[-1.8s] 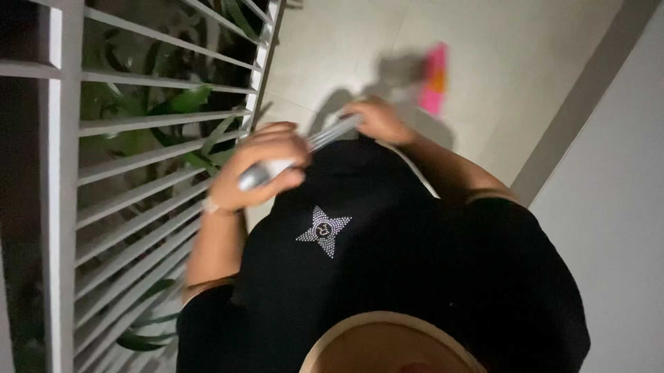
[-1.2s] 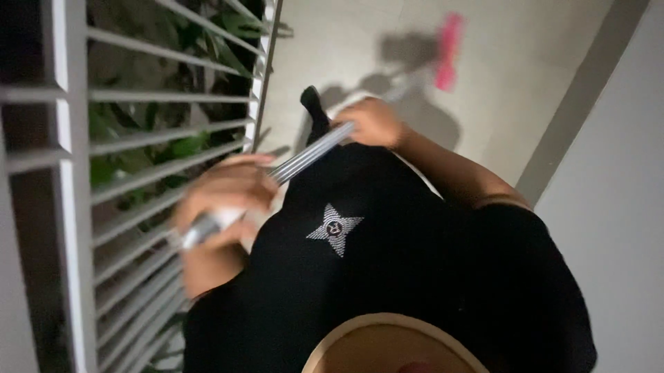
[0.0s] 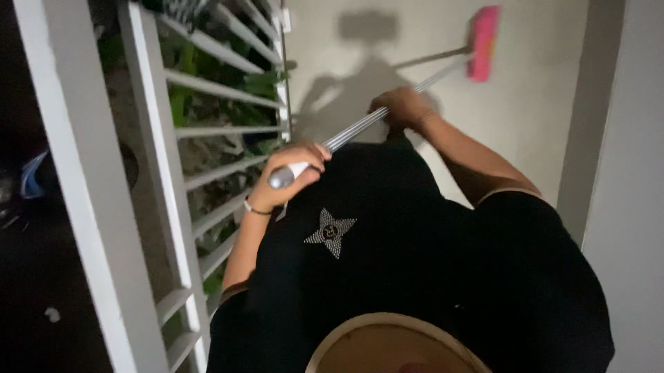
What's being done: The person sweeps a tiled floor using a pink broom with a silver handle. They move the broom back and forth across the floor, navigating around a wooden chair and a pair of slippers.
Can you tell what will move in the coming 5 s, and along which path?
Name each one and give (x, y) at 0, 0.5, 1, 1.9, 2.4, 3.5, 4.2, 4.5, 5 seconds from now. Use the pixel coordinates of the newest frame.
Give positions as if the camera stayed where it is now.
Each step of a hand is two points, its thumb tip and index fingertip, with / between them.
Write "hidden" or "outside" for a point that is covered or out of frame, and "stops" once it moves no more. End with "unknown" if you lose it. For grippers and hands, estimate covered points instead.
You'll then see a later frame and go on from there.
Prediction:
pink broom with silver handle: (382, 112) (399, 27) (479, 1) outside outside outside outside outside outside
left hand: (320, 171)/(322, 171) (459, 132)/(437, 96) (466, 7)/(462, 7) outside outside outside unknown
right hand: (389, 115)/(375, 110) (380, 73)/(364, 71) (457, 38)/(448, 33) outside outside outside outside outside outside

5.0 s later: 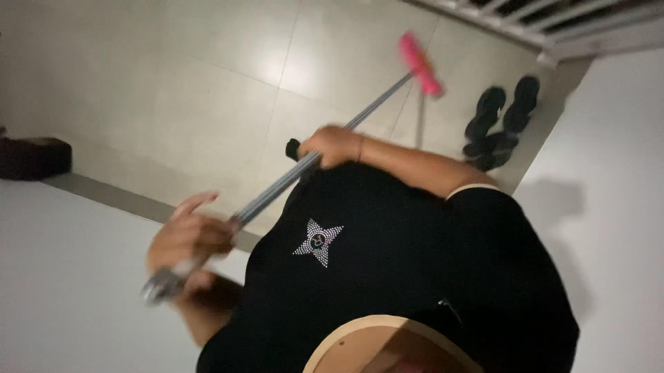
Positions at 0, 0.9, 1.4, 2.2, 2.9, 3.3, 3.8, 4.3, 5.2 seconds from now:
pink broom with silver handle: (313, 157) (271, 172) (170, 264) (111, 276) (1, 185) (53, 126) outside outside outside
left hand: (220, 280)/(232, 258) (249, 302)/(251, 293) outside outside outside outside/(7, 212) outside outside outside
right hand: (320, 161)/(307, 161) (277, 159)/(273, 157) (214, 241)/(216, 242) (154, 267)/(160, 259) (85, 183)/(78, 189) (117, 123)/(111, 125) outside/(0, 218) (42, 146)/(49, 145) (15, 149)/(12, 150)

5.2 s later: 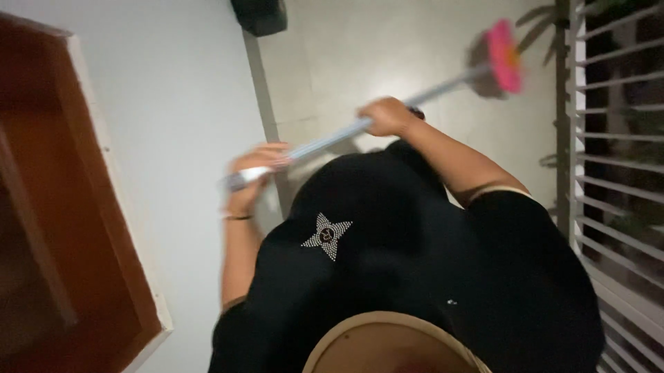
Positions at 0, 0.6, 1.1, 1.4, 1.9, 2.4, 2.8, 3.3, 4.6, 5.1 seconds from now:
pink broom with silver handle: (365, 123) (438, 64) outside (384, 16) outside outside (371, 50) (324, 109) (468, 155) (484, 188)
left hand: (272, 171)/(285, 170) (379, 77)/(379, 71) (365, 74)/(339, 69) (366, 66)/(362, 72) (384, 77)/(360, 81) (357, 36)/(357, 43) (413, 103)/(372, 125) (348, 287)/(322, 268) (435, 210)/(424, 214) (466, 251)/(466, 251)
right hand: (367, 127)/(361, 118) (434, 79)/(424, 79) (344, 43)/(352, 46) (375, 36)/(375, 33) (327, 37)/(341, 38) (389, 12)/(385, 10) (360, 86)/(352, 90) (299, 125)/(303, 126) (446, 150)/(440, 148) (457, 179)/(455, 183)

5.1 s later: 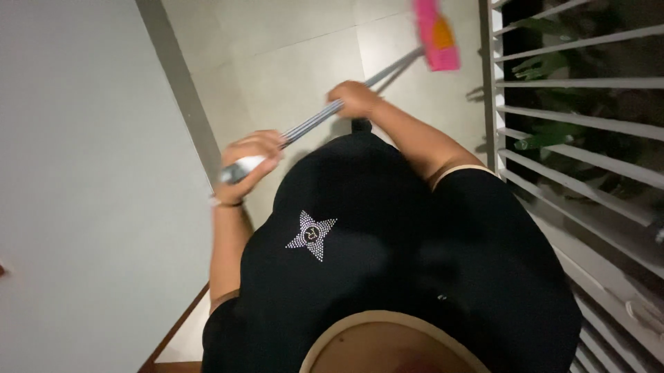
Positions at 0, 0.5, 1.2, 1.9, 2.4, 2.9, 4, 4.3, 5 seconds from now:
pink broom with silver handle: (337, 105) (215, 235) (279, 233) (365, 228) (386, 265) (387, 294) (304, 338) (266, 353) outside
left hand: (278, 164)/(278, 164) outside (216, 332)/(212, 315) (310, 321)/(310, 318) outside/(346, 360) outside outside outside outside
right hand: (337, 106)/(335, 110) (216, 229)/(223, 223) (285, 218)/(279, 226) (354, 198)/(359, 198) (370, 233)/(369, 241) (365, 268)/(371, 270) (308, 302)/(298, 307) (267, 324)/(271, 318) (225, 344)/(229, 337)

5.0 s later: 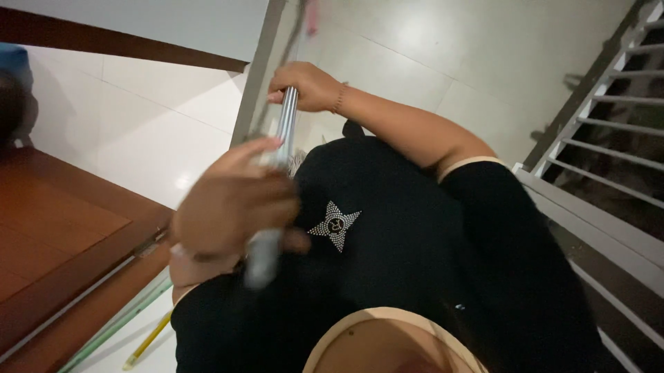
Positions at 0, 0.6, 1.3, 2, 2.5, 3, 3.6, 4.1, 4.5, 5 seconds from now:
pink broom with silver handle: (292, 94) (327, 101) outside outside outside outside outside outside outside outside
left hand: (301, 232)/(287, 211) (239, 205)/(245, 212) outside/(317, 14) outside outside outside outside outside outside outside
right hand: (268, 99)/(276, 97) (324, 110)/(317, 101) (369, 30)/(372, 35) (388, 2)/outside outside outside outside outside outside outside

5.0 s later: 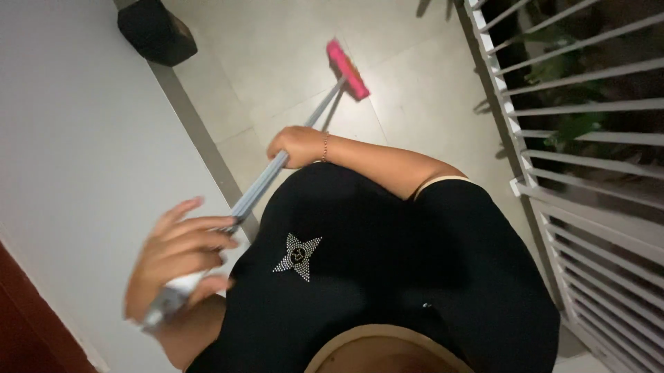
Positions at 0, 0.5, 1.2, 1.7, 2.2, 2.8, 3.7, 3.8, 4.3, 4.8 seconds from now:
pink broom with silver handle: (282, 157) (331, 105) (286, 70) (178, 53) outside outside outside outside outside (166, 44)
left hand: (237, 289)/(220, 279) (266, 180)/(261, 178) (200, 119)/(205, 124) (54, 74)/(39, 87) (59, 42)/(67, 40) outside outside outside (146, 15)/(151, 21) (29, 35)/(27, 39)
right hand: (282, 162)/(278, 162) (320, 105)/(320, 103) (293, 83)/(289, 80) (207, 88)/(207, 85) (225, 31)/(216, 24) outside outside outside (265, 16)/(259, 11) (189, 82)/(188, 83)

